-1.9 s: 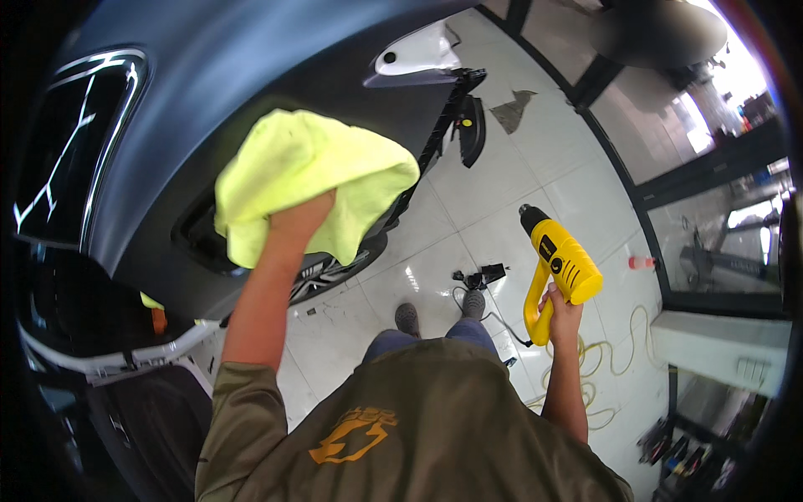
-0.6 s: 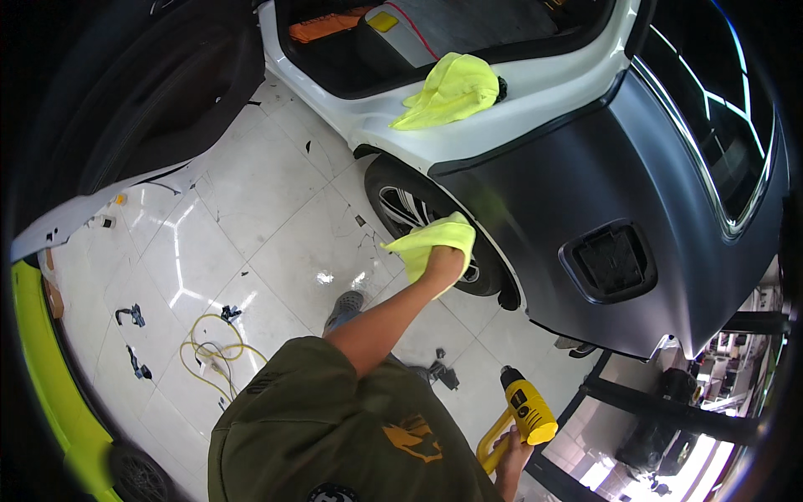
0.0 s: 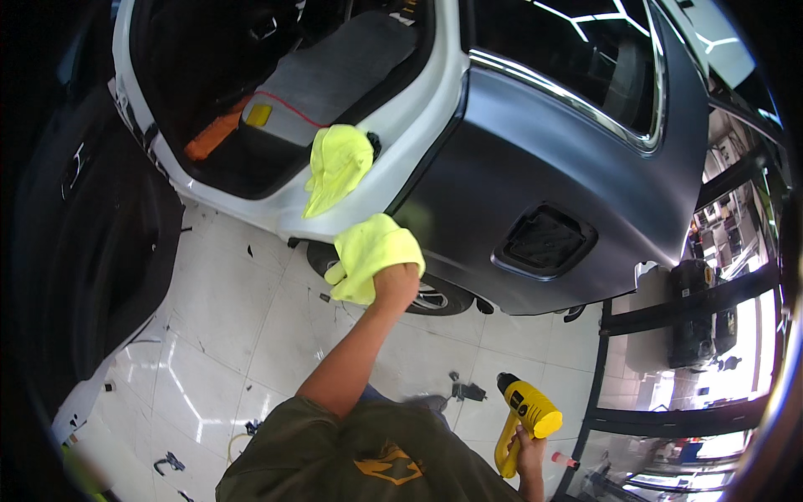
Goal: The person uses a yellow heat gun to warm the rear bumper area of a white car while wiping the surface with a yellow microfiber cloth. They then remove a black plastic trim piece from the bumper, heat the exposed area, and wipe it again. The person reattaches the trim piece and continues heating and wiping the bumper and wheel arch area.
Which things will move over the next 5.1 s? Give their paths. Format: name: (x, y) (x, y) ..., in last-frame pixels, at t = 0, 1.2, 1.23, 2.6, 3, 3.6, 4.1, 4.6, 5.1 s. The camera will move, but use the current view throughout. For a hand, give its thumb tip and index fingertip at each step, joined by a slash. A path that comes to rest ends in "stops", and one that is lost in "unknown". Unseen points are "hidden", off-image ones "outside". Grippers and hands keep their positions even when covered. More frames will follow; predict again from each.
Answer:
yellow heat gun: (528, 408) (624, 392) (625, 389) (615, 344) (586, 362) (632, 348) (622, 358) (641, 332) (622, 335)
yellow microfiber cloth: (373, 255) (501, 227) (512, 230) (601, 294) (603, 294) (582, 286) (555, 307) (650, 272) (568, 398)
left hand: (411, 253)/(405, 234) (540, 219)/(522, 203) (550, 223)/(530, 206) (621, 270)/(611, 250) (621, 271)/(610, 254) (616, 263)/(593, 247) (583, 286)/(567, 277) (683, 260)/(675, 250) (589, 383)/(569, 391)
right hand: (518, 429)/(522, 424) (620, 408)/(614, 406) (620, 406)/(613, 404) (618, 354)/(613, 355) (588, 371)/(583, 369) (634, 361)/(629, 360) (619, 371)/(617, 369) (641, 349)/(636, 342) (621, 350)/(618, 345)

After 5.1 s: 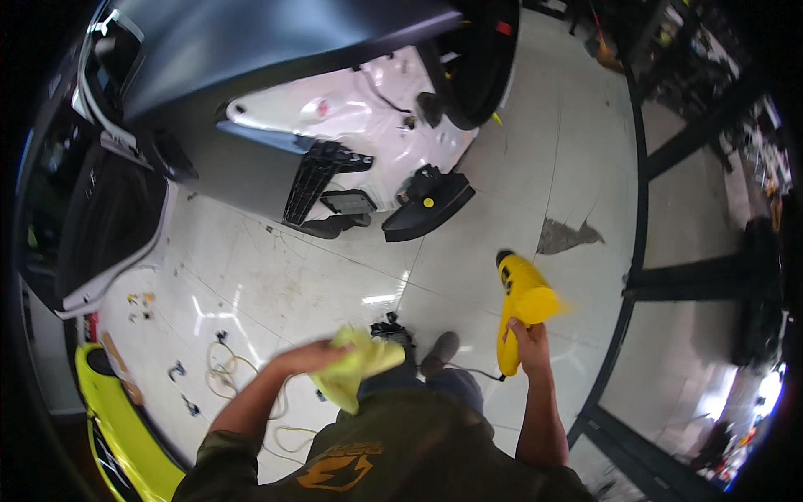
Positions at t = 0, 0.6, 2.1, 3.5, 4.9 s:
yellow heat gun: (524, 292) (427, 309) (356, 290) (332, 263) (356, 276)
yellow microfiber cloth: (355, 364) (403, 452) (303, 400) (297, 329) (297, 329)
left hand: (353, 349)/(350, 352) (402, 440)/(410, 443) (278, 386)/(279, 387) (273, 220)/(257, 213) (273, 219)/(261, 212)
right hand: (512, 323)/(514, 312) (432, 320)/(434, 309) (355, 315)/(359, 308) (343, 281)/(329, 279) (364, 300)/(351, 298)

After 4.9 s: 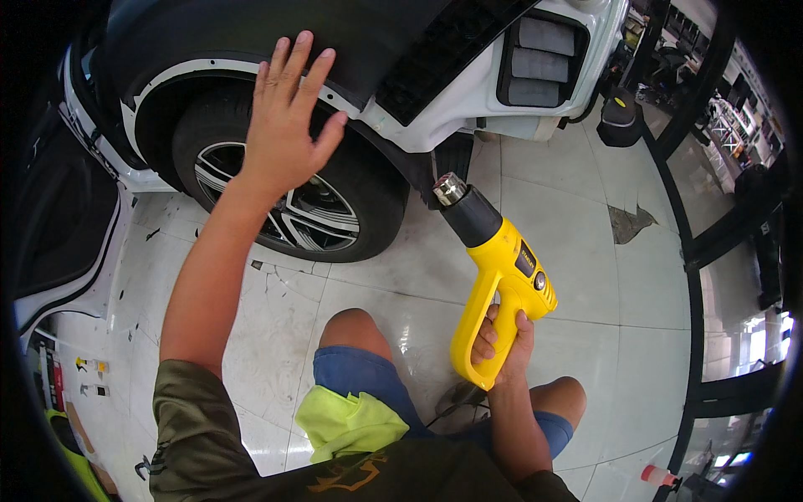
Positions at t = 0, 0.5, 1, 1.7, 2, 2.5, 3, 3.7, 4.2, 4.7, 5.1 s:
yellow heat gun: (504, 267) (524, 282) (500, 244) (481, 262) (503, 313) (511, 321) (521, 307) (522, 282) (533, 306) (629, 232) hidden
yellow microfiber cloth: (349, 423) (349, 423) (349, 423) (349, 423) (349, 423) (349, 423) (349, 423) (349, 423) (349, 423) (362, 413) (220, 340)
left hand: (340, 112)/(337, 52) (369, 97)/(365, 42) (297, 233)/(277, 197) (323, 176)/(305, 143) (378, 112)/(323, 54) (358, 136)/(302, 88) (331, 159)/(333, 131) (363, 100)/(360, 57) (352, 120)/(349, 62) (365, 429)/(366, 414) (124, 258)/(161, 236)
right hand: (529, 312)/(498, 315) (544, 328)/(514, 327) (512, 302)/(481, 301) (497, 310)/(468, 313) (509, 348)/(492, 353) (516, 352)/(499, 356) (528, 351)/(504, 351) (507, 330)/(501, 325) (519, 349)/(513, 341) (614, 309)/(603, 282) unknown

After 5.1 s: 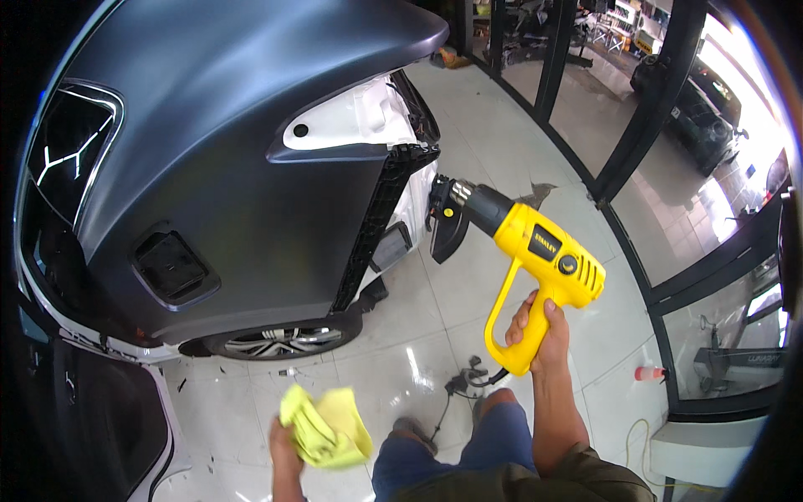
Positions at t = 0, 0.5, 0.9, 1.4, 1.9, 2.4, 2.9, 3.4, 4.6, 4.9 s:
yellow heat gun: (542, 251) (534, 245) (502, 309) (498, 322) stops
yellow microfiber cloth: (326, 427) (456, 450) (464, 479) (465, 469) (479, 186) (302, 51) (305, 29) stops
left hand: (290, 424)/(291, 410) (461, 457)/(452, 449) (471, 474)/(463, 470) (464, 461)/(456, 461) (403, 210)/(389, 181) (339, 322)/(342, 307) (322, 228)/(319, 209) (332, 231)/(332, 212) (346, 167)/(369, 136) (346, 166)/(372, 137)
right hand: (550, 301)/(533, 298) (552, 275)/(541, 275) (510, 323)/(509, 316) (487, 350)/(486, 346) (502, 174)/(486, 152) (301, 10)/outside (380, 154)/(379, 155) (370, 167)/(374, 173) (364, 183)/(361, 179) (366, 183)/(367, 179)

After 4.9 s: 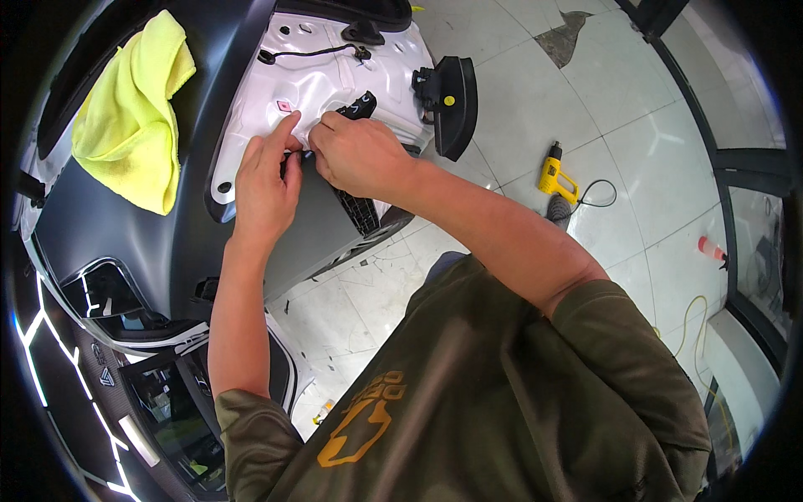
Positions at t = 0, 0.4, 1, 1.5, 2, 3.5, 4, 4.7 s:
left hand: (292, 157)/(299, 116) (293, 158)/(300, 117) (298, 155)/(310, 108) (295, 154)/(306, 97) (292, 157)/(311, 102) (289, 166)/(284, 118) (293, 158)/(298, 110) (294, 158)/(296, 111)
right hand: (325, 154)/(325, 146) (325, 159)/(321, 150) (325, 163)/(322, 149) (321, 158)/(321, 150) (357, 158)/(355, 150) (319, 165)/(318, 154) (325, 155)/(323, 149) (325, 158)/(321, 149)

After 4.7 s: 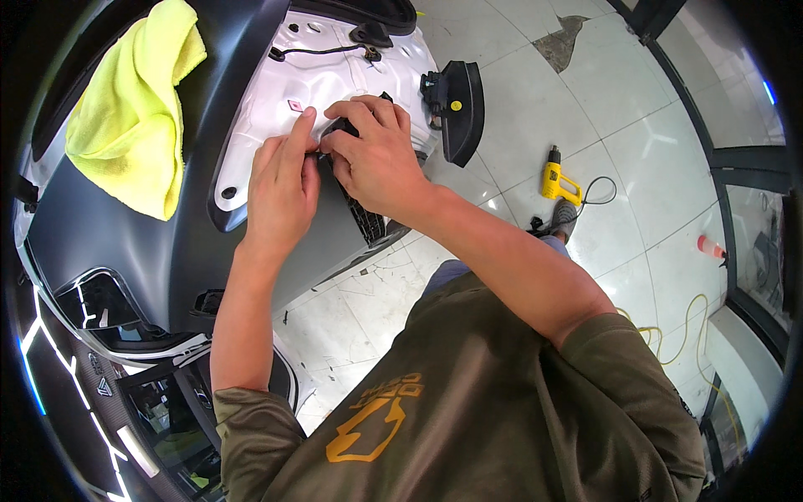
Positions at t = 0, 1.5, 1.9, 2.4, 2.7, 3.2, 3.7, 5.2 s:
left hand: (306, 160)/(312, 107) (303, 169)/(311, 107) (296, 177)/(309, 116) (300, 176)/(315, 129) (304, 171)/(313, 144) (306, 166)/(308, 129) (312, 154)/(325, 97) unknown
right hand: (339, 160)/(335, 151) (359, 161)/(351, 151) (341, 173)/(338, 160) (327, 171)/(332, 161) (328, 177)/(334, 168) (329, 168)/(337, 161) (327, 168)/(333, 160) (561, 198)/(562, 188)

